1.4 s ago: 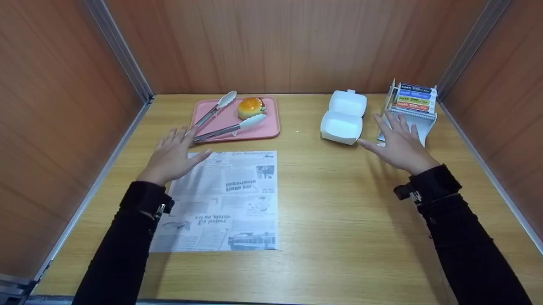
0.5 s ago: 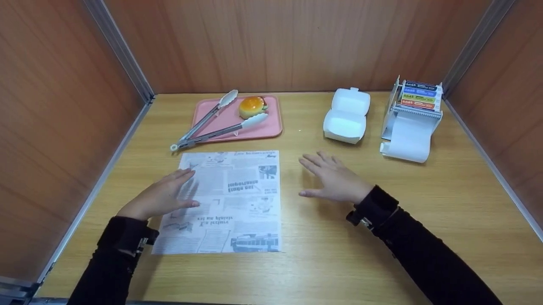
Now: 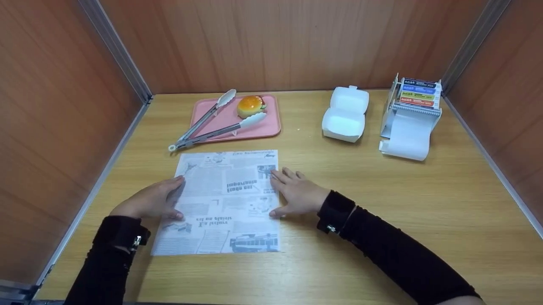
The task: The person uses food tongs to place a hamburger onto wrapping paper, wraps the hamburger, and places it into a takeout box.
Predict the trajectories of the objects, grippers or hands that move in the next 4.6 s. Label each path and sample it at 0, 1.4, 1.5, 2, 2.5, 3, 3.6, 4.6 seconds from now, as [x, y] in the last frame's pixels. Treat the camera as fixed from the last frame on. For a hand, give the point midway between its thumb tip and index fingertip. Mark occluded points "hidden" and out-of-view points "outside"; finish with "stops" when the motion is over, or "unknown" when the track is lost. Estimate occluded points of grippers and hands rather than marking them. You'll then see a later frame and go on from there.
newsprint-patterned wrapping paper: [223, 200] [243, 199] [246, 199] [260, 198] [274, 196] [287, 194] [295, 193] [295, 194]
left hand: [182, 198] [202, 199] [204, 199] [218, 197] [232, 195] [245, 192] [254, 191] [254, 191]
right hand: [266, 196] [284, 198] [287, 198] [302, 197] [316, 195] unknown

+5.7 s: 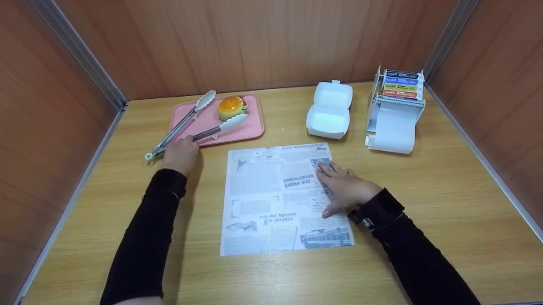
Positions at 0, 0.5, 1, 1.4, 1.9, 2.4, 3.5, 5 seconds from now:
pink tray: [216, 120] [216, 120] [216, 120] [219, 119] [229, 118] [239, 118] [255, 117] [255, 117]
white-tipped metal food tongs: [193, 128] [193, 128] [193, 128] [196, 125] [206, 124] [217, 123] [233, 121] [233, 122]
hamburger: [232, 108] [232, 108] [232, 108] [234, 108] [244, 107] [255, 106] [271, 105] [270, 105]
left hand: [187, 151] [186, 144] [199, 141] [202, 143] [210, 141] [221, 139] [236, 137] [210, 132]

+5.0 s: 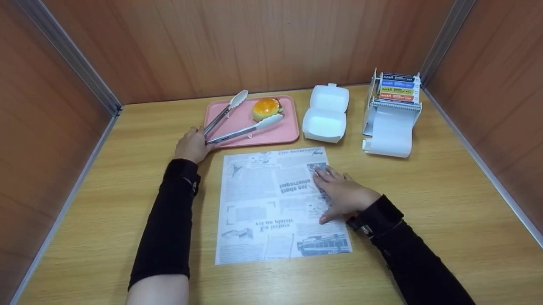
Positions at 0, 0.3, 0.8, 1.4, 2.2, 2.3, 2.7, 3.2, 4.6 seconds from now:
white-tipped metal food tongs: [229, 126] [228, 126] [228, 121] [260, 128] [271, 124] [273, 124] [289, 133] [297, 133] [298, 126]
left hand: [206, 137] [206, 138] [204, 133] [242, 150] [258, 152] [260, 153] [273, 161] [286, 171] [225, 148]

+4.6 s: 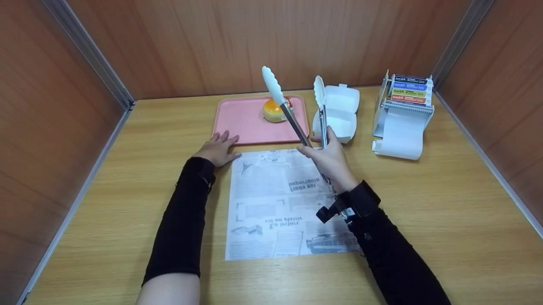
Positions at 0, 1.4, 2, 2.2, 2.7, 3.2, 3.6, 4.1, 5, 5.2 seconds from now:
white-tipped metal food tongs: [310, 125] [296, 125] [297, 121] [297, 117] [297, 116] [297, 119] [295, 116] [305, 125] [325, 171] [328, 177]
hamburger: [276, 109] [276, 109] [276, 109] [276, 109] [277, 109] [275, 110] [268, 104] [268, 110] [278, 163] [279, 172]
right hand: [308, 136] [297, 143] [299, 136] [300, 131] [302, 129] [302, 133] [299, 128] [310, 137] [337, 177] [342, 181]

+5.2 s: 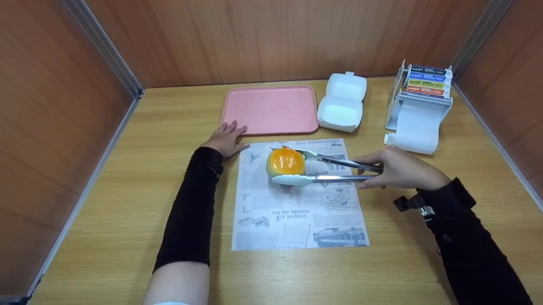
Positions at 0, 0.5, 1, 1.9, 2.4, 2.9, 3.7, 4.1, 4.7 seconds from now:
white-tipped metal food tongs: [337, 170] [345, 179] [345, 180] [344, 182] [346, 182] [348, 153] [306, 106] [295, 111] [291, 117]
hamburger: [286, 164] [296, 176] [297, 177] stops
right hand: [351, 175] [363, 183] [363, 184] [362, 186] [364, 184] [362, 160] [314, 120] [298, 127] [294, 133]

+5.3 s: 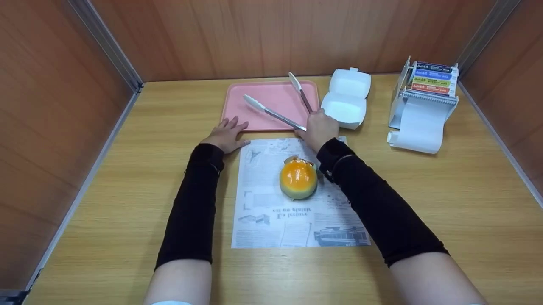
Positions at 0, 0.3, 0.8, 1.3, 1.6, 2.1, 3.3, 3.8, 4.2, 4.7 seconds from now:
newsprint-patterned wrapping paper: [297, 191] [297, 191] [297, 191] [297, 191] [297, 191] [297, 191] [289, 196] [289, 198] [288, 199] [280, 186]
hamburger: [299, 179] [299, 179] [299, 179] [299, 179] [299, 179] [299, 179] [291, 181] [290, 183] [290, 183] [282, 171]
right hand: [301, 129] [302, 132] [321, 144] [327, 143] [330, 138] [327, 181] [314, 202] [313, 205] [313, 204] [304, 191]

